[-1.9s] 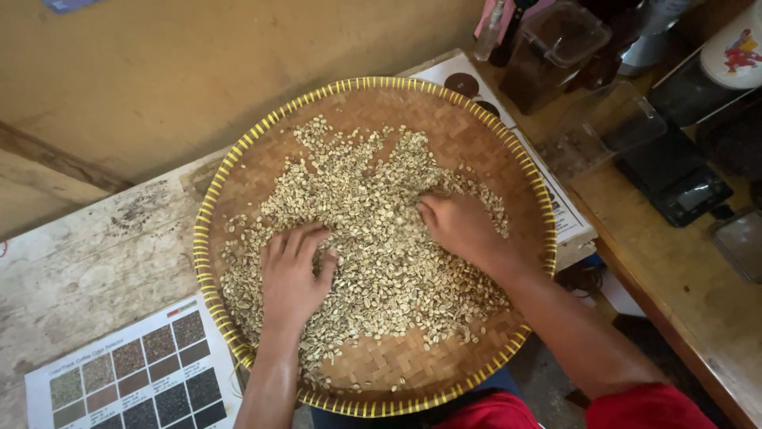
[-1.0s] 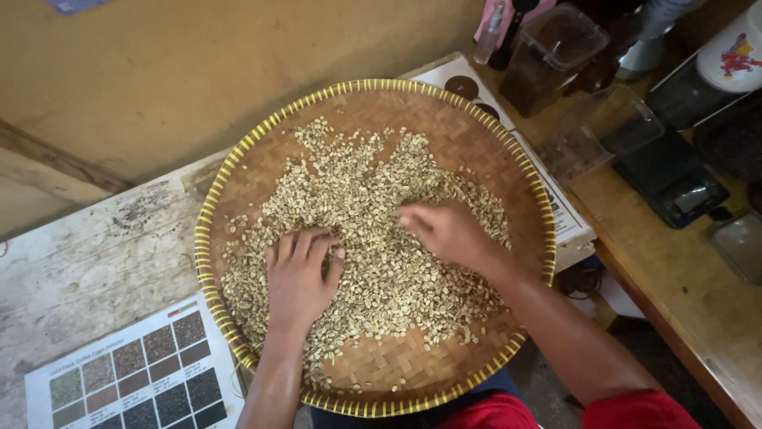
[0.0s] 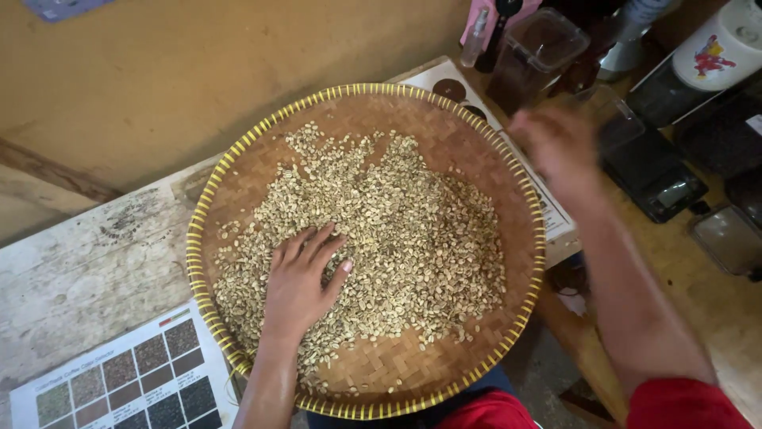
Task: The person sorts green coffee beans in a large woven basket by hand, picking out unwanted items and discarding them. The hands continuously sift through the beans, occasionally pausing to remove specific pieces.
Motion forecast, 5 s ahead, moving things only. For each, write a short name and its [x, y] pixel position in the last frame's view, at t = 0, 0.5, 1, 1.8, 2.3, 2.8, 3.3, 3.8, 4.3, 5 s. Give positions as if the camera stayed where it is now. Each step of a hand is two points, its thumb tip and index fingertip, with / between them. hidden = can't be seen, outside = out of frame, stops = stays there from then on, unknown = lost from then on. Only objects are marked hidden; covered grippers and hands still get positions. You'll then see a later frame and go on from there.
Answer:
left hand: [353, 263]/[347, 239] [352, 268]/[346, 237] [351, 267]/[346, 237] [350, 261]/[345, 241] [309, 242]/[297, 225] [324, 250]/[311, 228] [324, 257]/[326, 237] [323, 246]/[302, 222] [326, 250]/[324, 235] [317, 248]/[313, 230]
right hand: [516, 128]/[518, 133] [579, 85]/[586, 109] [582, 82]/[584, 112] [407, 315]/[391, 240] [390, 243]/[378, 220] [377, 290]/[354, 272] [385, 361]/[354, 326] [387, 198]/[389, 172] [367, 247]/[355, 237] [392, 215]/[367, 202]

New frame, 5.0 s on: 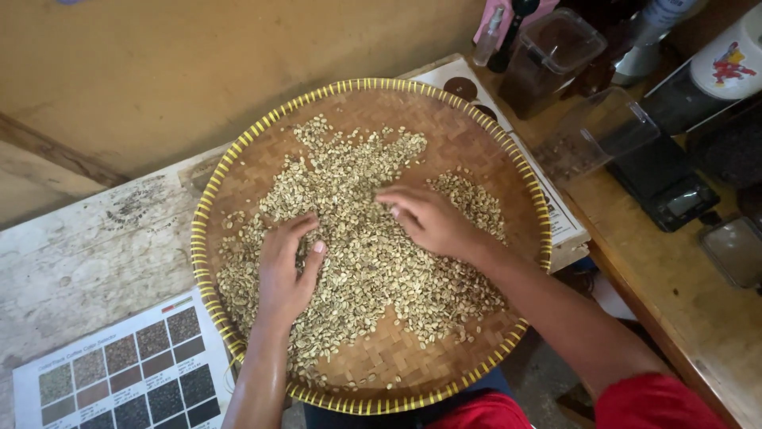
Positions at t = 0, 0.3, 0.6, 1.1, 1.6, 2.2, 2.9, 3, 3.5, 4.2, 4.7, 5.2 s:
left hand: [322, 242]/[319, 223] [328, 245]/[324, 224] [330, 244]/[327, 224] [331, 244]/[329, 225] [343, 255]/[336, 243] [329, 249]/[324, 236] [342, 251]/[338, 228] [353, 254]/[341, 222] [331, 244]/[322, 234] [277, 239]/[280, 227] [282, 241]/[283, 228] [328, 251]/[329, 232]
right hand: [398, 211]/[374, 198] [387, 224]/[380, 218] [386, 221]/[381, 219] [392, 214]/[388, 210] [390, 223]/[382, 218] [371, 249]/[364, 237] [374, 245]/[373, 232] [377, 240]/[373, 227] [376, 225]/[366, 213] [341, 237]/[326, 226] [358, 228]/[349, 216] [367, 279]/[356, 264]

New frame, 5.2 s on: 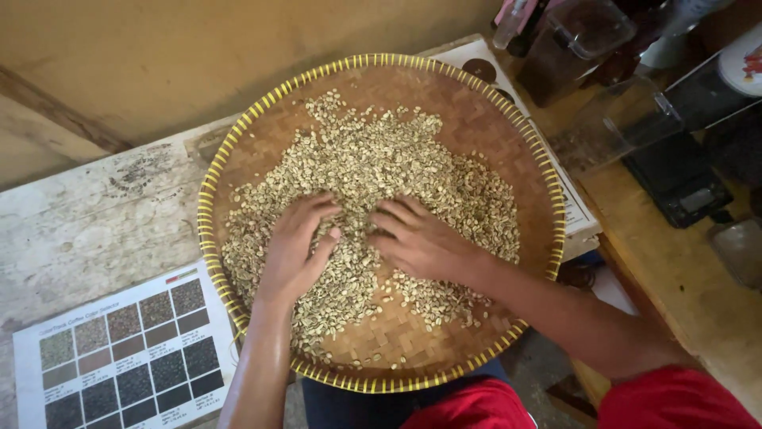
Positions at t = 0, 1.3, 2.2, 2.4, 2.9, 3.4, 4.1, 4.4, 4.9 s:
left hand: [341, 229]/[342, 210] [322, 215]/[310, 199] [287, 207]/[261, 189] [300, 208]/[269, 194] [294, 204]/[300, 192] [292, 199]/[266, 186] [343, 235]/[343, 208] [361, 244]/[354, 213] [310, 218]/[286, 188]
right hand: [380, 259]/[370, 243] [384, 258]/[371, 260] [399, 232]/[385, 234] [399, 233]/[385, 234] [400, 228]/[391, 232] [402, 232]/[391, 234] [431, 278]/[411, 220] [421, 298]/[402, 241] [417, 236]/[397, 206]

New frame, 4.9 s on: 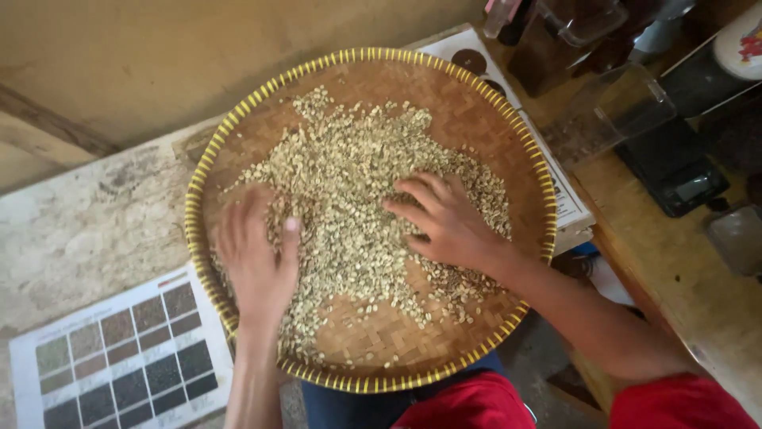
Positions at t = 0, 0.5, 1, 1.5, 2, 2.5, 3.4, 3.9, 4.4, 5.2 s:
pile of green coffee beans: [360, 214] [362, 214] [366, 215] [366, 214] [368, 213] [367, 215] [372, 211] [374, 210] [372, 213] [362, 211]
left hand: [294, 219]/[269, 189] [306, 252]/[263, 225] [332, 235]/[318, 196] [303, 250]/[253, 234] [333, 233]/[307, 202] [298, 242]/[259, 225] [331, 299]/[324, 320] [348, 309]/[340, 343] [346, 223]/[353, 215] [331, 206]/[331, 185]
right hand: [406, 233]/[385, 203] [398, 240]/[387, 212] [398, 240]/[386, 211] [402, 240]/[388, 214] [401, 240]/[387, 215] [402, 240]/[386, 217] [402, 242]/[388, 214] [402, 240]/[390, 215] [407, 218]/[397, 198] [398, 206]/[388, 185]

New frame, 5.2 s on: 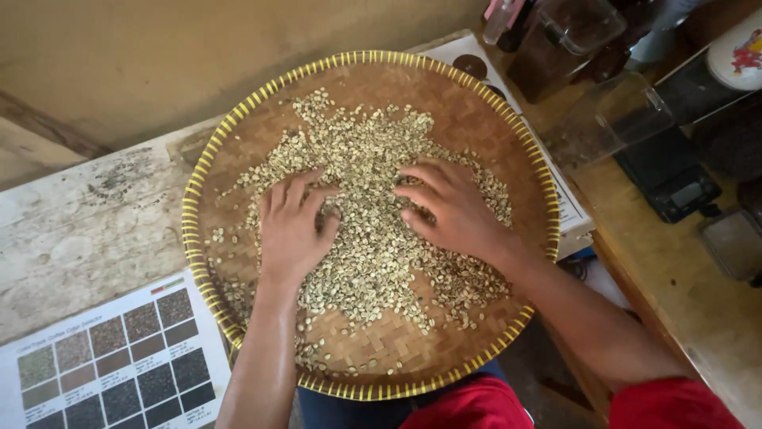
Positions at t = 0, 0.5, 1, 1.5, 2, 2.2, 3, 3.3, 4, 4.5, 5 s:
left hand: [335, 212]/[335, 191] [344, 225]/[345, 207] [341, 208]/[340, 197] [356, 236]/[350, 222] [340, 229]/[339, 215] [340, 225]/[337, 210] [327, 211]/[324, 199] [318, 204]/[313, 189] [316, 205]/[311, 195] stops
right hand: [404, 213]/[394, 191] [407, 197]/[402, 187] [397, 195]/[392, 175] [372, 234]/[371, 233] [365, 236]/[363, 229] [366, 236]/[365, 229] [401, 232]/[390, 239] [365, 267]/[365, 283] [354, 282]/[346, 287] [368, 272]/[359, 272] [361, 276]/[358, 281]

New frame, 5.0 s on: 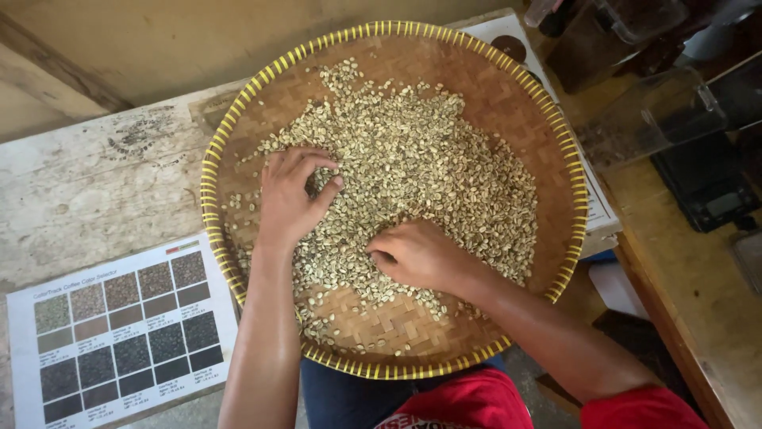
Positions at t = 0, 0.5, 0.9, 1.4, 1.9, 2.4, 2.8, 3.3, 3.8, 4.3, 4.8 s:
left hand: [339, 182]/[335, 170] [340, 183]/[337, 170] [341, 182]/[337, 169] [340, 182]/[338, 170] [338, 183]/[336, 170] [337, 182]/[335, 169] [338, 181]/[334, 169] [338, 181]/[336, 169] [340, 182]/[336, 169] [337, 178]/[335, 168] [313, 165]/[305, 153]
right hand: [378, 256]/[374, 261] [379, 264]/[380, 266] [382, 260]/[380, 266] [381, 227]/[380, 242] [377, 220]/[365, 243] [355, 246]/[351, 244] [349, 246]/[344, 245] [350, 238]/[346, 240] [375, 193]/[373, 209] [370, 214]/[362, 212] [358, 257]/[345, 245]

